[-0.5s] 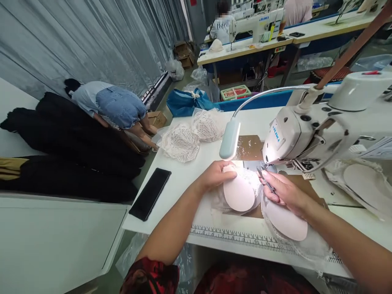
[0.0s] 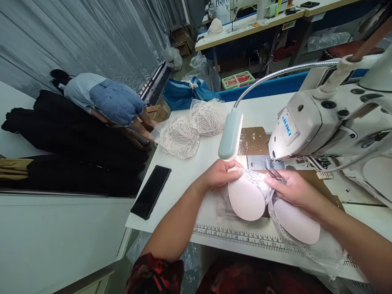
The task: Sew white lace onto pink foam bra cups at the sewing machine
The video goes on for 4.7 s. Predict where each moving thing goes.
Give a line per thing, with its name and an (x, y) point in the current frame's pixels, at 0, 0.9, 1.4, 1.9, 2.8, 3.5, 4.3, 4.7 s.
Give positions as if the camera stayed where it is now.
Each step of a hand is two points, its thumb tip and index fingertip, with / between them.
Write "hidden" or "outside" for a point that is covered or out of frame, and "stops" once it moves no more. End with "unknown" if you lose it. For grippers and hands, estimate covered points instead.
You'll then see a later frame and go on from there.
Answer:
joined pair of lace-covered bra cups: (271, 206) (270, 206) (272, 214) (273, 215) (277, 215) (275, 218) stops
metal thread snips: (275, 174) (278, 176) (278, 181) (276, 185) (276, 183) (270, 185) (269, 186) (266, 187)
left hand: (245, 173)/(244, 174) (238, 184)/(242, 170) (262, 190)/(257, 189) (264, 191)/(264, 194) (249, 202)/(253, 192) (257, 191)/(254, 186) (263, 190)/(257, 194) (264, 196)/(256, 196)
right hand: (263, 180)/(267, 185) (264, 181)/(261, 184) (264, 184)/(264, 187) (266, 186)/(262, 185) (262, 184)/(265, 191) (259, 185)/(256, 189) (261, 185)/(259, 188) (261, 189)/(260, 190)

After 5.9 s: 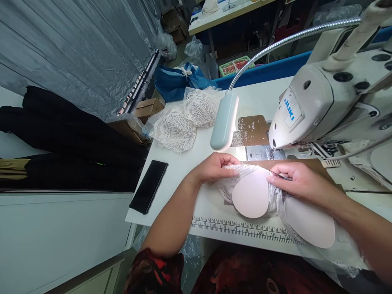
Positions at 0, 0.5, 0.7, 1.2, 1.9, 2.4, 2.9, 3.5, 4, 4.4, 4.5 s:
joined pair of lace-covered bra cups: (277, 206) (279, 204) (274, 213) (176, 120) (187, 119) stops
metal thread snips: (280, 175) (337, 204) (336, 202) (213, 118) outside outside outside stops
pink foam cup with white lace: (381, 163) (381, 163) (381, 163) outside outside outside (322, 232) (298, 219) (297, 261) outside (319, 272)
pink foam cup with white lace: hidden hidden hidden hidden hidden hidden hidden (230, 195) (192, 179) (196, 185) (196, 185)
left hand: (240, 176)/(241, 169) (244, 188)/(244, 161) (241, 205)/(242, 198) (144, 118)/(148, 111) (247, 217)/(253, 196) outside/(389, 228) (327, 237)/(297, 205) (225, 185)/(227, 188) (231, 220)/(220, 180) (253, 248)/(263, 241) (243, 239)/(248, 246)
right hand: (264, 174)/(275, 185) (319, 210)/(318, 201) (315, 211)/(308, 197) (199, 124)/(189, 112) outside/(388, 180) outside (337, 227)/(312, 217) (303, 208)/(292, 198) unknown

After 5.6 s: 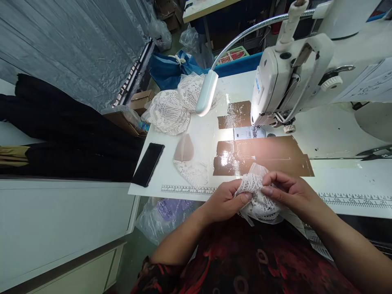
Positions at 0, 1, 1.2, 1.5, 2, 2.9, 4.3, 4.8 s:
pink foam cup with white lace: (260, 196) (254, 193) (254, 192) (253, 189) (253, 173) (246, 192) (247, 199) (245, 188)
left hand: (254, 197)/(257, 197) (250, 196)/(245, 201) (248, 194)/(247, 197) (245, 193)/(245, 197) (222, 174)/(238, 169) (248, 207)/(251, 188) (253, 194)/(242, 183) (245, 161)/(239, 167)
right hand: (263, 189)/(263, 185) (255, 205)/(264, 200) (256, 207)/(260, 198) (258, 193)/(254, 191) unknown

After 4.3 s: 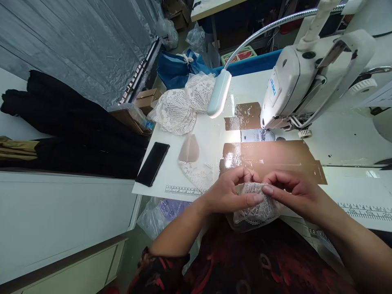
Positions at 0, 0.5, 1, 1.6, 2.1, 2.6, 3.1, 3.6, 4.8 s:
pink foam cup with white lace: (256, 206) (253, 193) (240, 150) (250, 156) (244, 150) (243, 142) (244, 142) (192, 151) (192, 151)
pink foam cup with white lace: (194, 162) (194, 162) (194, 162) (194, 162) (194, 162) (194, 162) (194, 162) (192, 165) (264, 198)
left hand: (265, 201)/(251, 189) (256, 166)/(248, 171) (258, 149)/(256, 154) (270, 154)/(269, 159) (258, 147)/(262, 144) (254, 143)/(260, 138) (255, 145)/(253, 133) (179, 163)/(180, 162) (237, 195)/(246, 190)
right hand: (262, 189)/(266, 196) (267, 177)/(264, 177) unknown

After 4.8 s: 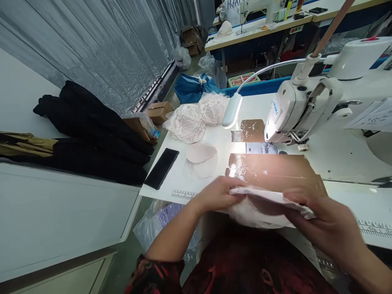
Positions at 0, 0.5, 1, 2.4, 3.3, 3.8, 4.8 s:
pink foam cup with white lace: (268, 206) (265, 214) (262, 203) (265, 205) (251, 160) (249, 154) (253, 178)
left hand: (243, 200)/(251, 196) (254, 221)/(251, 170) (250, 210)/(246, 202) (268, 186)/(261, 191) (270, 166)/(265, 170) (262, 158)/(265, 154) (257, 175)/(267, 171)

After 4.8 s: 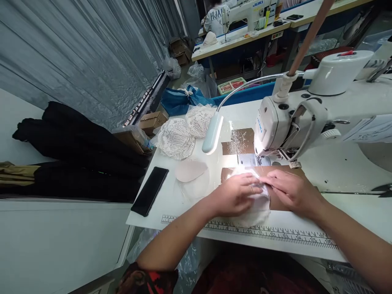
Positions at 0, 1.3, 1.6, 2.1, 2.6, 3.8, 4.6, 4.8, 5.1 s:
pink foam cup with white lace: (248, 196) (248, 198) (258, 199) (250, 190) (248, 182) (242, 179) stops
left hand: (252, 195)/(262, 189) (236, 168)/(236, 167) (263, 190)/(264, 181) (254, 179)/(258, 166) (256, 182)/(254, 177) (254, 188)/(263, 186) (257, 189)/(265, 183) (254, 187)/(262, 179) (252, 186)/(260, 178)
right hand: (274, 183)/(259, 180) (271, 188)/(266, 192) (276, 183)/(265, 179) (273, 177)/(261, 171) (278, 177)/(266, 174) (282, 191)/(269, 192) (280, 188)/(266, 188) stops

